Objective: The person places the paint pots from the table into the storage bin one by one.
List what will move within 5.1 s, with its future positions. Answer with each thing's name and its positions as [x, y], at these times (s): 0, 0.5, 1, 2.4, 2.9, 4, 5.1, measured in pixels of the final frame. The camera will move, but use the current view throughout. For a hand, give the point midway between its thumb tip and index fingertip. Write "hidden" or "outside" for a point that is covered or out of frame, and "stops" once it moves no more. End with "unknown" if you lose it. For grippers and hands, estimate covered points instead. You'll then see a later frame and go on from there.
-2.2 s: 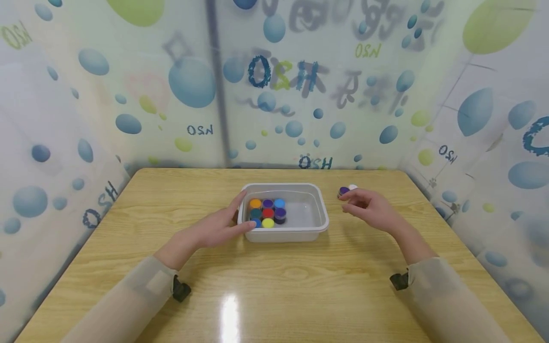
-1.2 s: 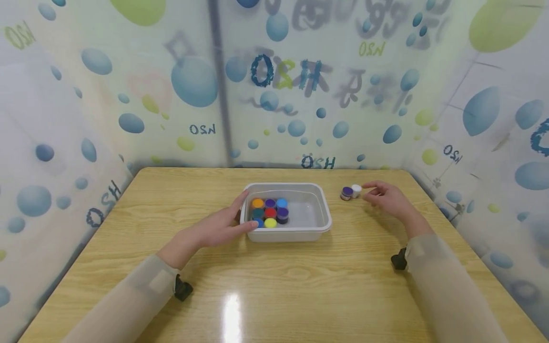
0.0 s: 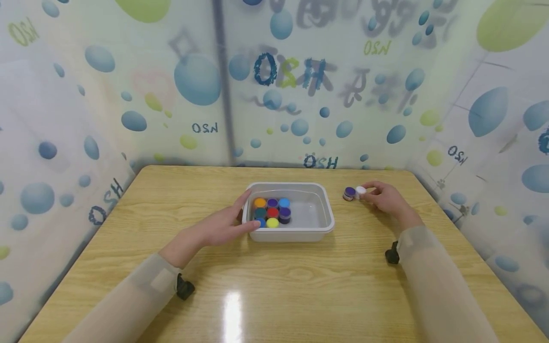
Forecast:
white-lidded paint pot: [360, 192] [365, 195] [350, 196] [288, 207] [287, 217] [286, 223] [286, 223]
right hand: [357, 193] [361, 195] [348, 196] [284, 207] [284, 218] [283, 223] [287, 208]

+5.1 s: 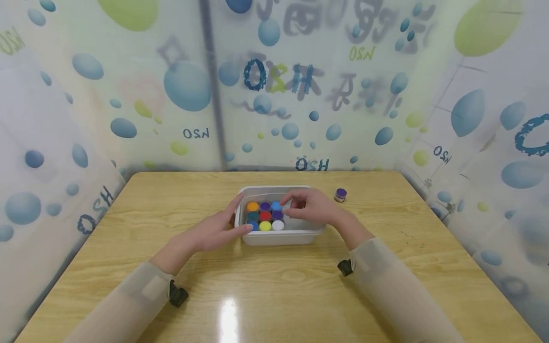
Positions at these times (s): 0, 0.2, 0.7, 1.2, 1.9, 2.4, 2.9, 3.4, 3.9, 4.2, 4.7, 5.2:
purple-lidded paint pot: [341, 195] [341, 195] [341, 195] [341, 195] [341, 195] [340, 194] [340, 190] [335, 189] [314, 192] [302, 193] [289, 194] [291, 198]
right hand: [279, 210] [287, 206] [322, 206] [343, 206] [340, 192] [336, 193] [337, 190] [333, 189] [311, 193] [297, 194] [285, 195] [286, 199]

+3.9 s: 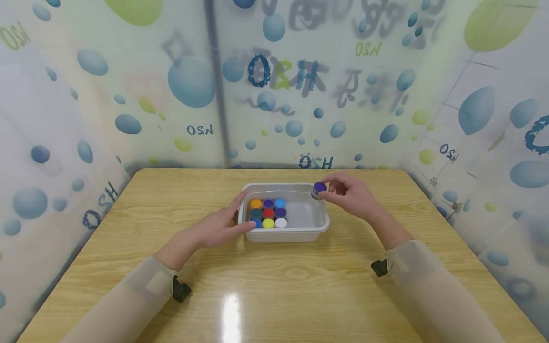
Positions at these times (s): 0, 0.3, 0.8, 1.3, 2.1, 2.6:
purple-lidded paint pot: [318, 191] [305, 191] [293, 192] [295, 196] [294, 203] [293, 205]
right hand: [315, 191] [301, 192] [288, 193] [289, 197] [288, 203] [288, 204]

